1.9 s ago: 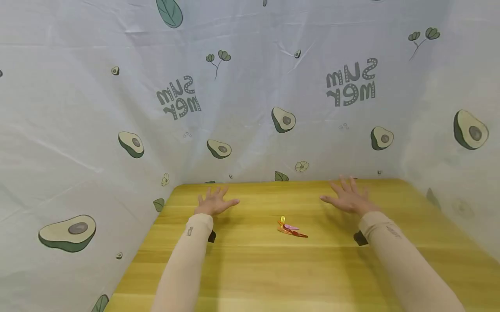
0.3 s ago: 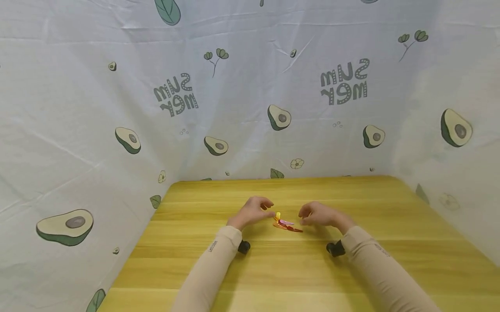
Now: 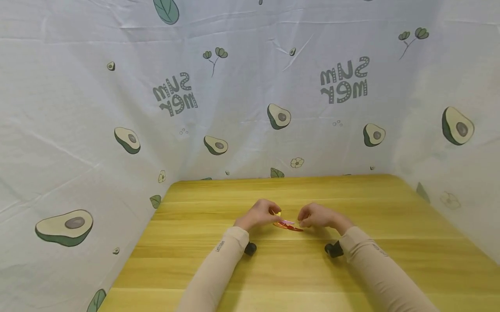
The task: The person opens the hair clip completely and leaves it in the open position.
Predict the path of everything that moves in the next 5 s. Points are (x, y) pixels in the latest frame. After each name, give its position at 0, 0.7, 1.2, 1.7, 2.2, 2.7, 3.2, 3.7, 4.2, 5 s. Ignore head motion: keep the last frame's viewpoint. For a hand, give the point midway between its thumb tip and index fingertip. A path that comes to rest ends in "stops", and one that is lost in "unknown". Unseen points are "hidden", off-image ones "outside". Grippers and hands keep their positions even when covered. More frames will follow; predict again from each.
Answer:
dark brown-red hair clip: (295, 230) (294, 229) (295, 229) (295, 228) (295, 226) (291, 222) (288, 220) (283, 221) (278, 221) (272, 225)
left hand: (291, 217) (299, 226) (301, 230) (301, 232) (300, 230) (297, 226) (293, 224) (289, 224) (285, 224) (277, 228)
right hand: (310, 226) (310, 232) (311, 232) (311, 232) (310, 231) (306, 226) (300, 223) (296, 224) (293, 225) (285, 227)

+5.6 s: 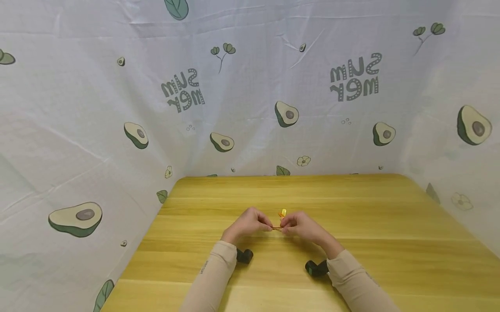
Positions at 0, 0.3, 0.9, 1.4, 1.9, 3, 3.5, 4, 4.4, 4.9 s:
left hand: (282, 231) (282, 236) (280, 241) (281, 241) (285, 222) (295, 224) (294, 225) (295, 223) (296, 217) (297, 217)
right hand: (291, 232) (291, 237) (290, 240) (294, 236) (303, 221) (308, 223) (309, 224) (310, 223) (308, 217) (304, 217)

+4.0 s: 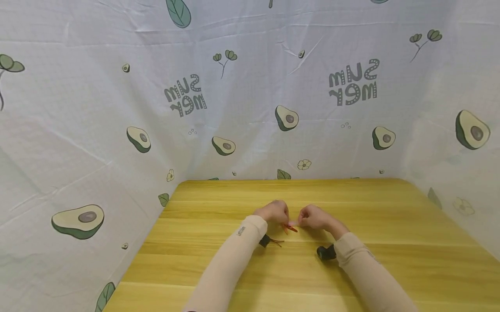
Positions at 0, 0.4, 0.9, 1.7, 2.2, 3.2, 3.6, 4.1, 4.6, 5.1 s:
pink hair clip: (293, 224) (292, 217) (293, 217) (292, 224) (286, 231) (279, 244) (278, 247) (278, 254) stops
left hand: (296, 225) (297, 220) (297, 219) (298, 227) (292, 234) (283, 248) (282, 249) (282, 255) (283, 257) (283, 244)
right hand: (311, 226) (308, 220) (304, 220) (305, 227) (301, 234) (294, 249) (293, 251) (293, 258) (295, 256) (299, 240)

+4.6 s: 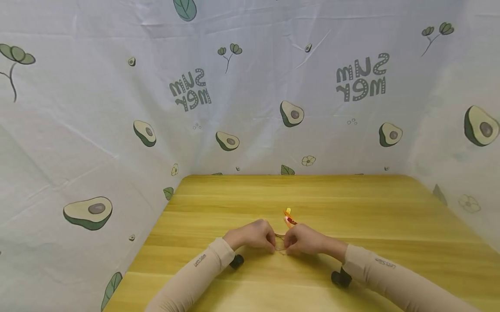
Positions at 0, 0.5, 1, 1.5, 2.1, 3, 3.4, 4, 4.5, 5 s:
left hand: (284, 253) (285, 241) (295, 220) (299, 219) (298, 224) (298, 224) (298, 220) (299, 221) (299, 226) (295, 229)
right hand: (296, 253) (301, 237) (307, 226) (309, 227) (308, 229) (309, 229) (309, 224) (307, 221) (307, 226) (305, 229)

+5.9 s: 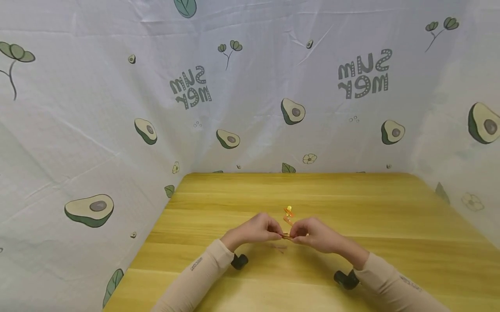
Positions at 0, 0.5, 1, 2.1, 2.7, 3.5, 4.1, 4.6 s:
red hair clip: (287, 237) (283, 250) (278, 257) (276, 262) stops
left hand: (292, 240) (287, 253) (283, 260) (281, 264) (279, 259) (291, 217) (295, 219) (295, 222)
right hand: (301, 243) (297, 256) (294, 263) (293, 268) (297, 252) (304, 227) (305, 229) (308, 228)

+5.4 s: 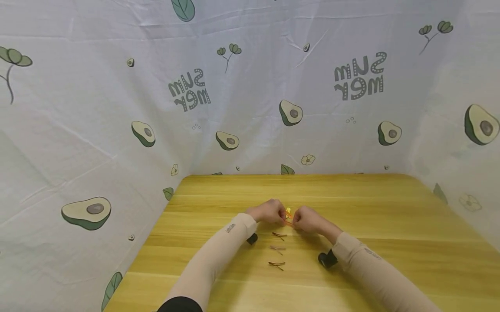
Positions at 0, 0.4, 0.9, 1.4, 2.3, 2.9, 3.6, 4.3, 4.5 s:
orange hair clip: (289, 223) (289, 221) (289, 221) (289, 225) (290, 229) (294, 229) (298, 234) (300, 237) (300, 238)
left hand: (294, 225) (294, 224) (294, 224) (295, 228) (296, 231) (300, 232) (304, 237) stops
right hand: (305, 229) (303, 226) (300, 224) (301, 228) (302, 231) (307, 233) (312, 238) stops

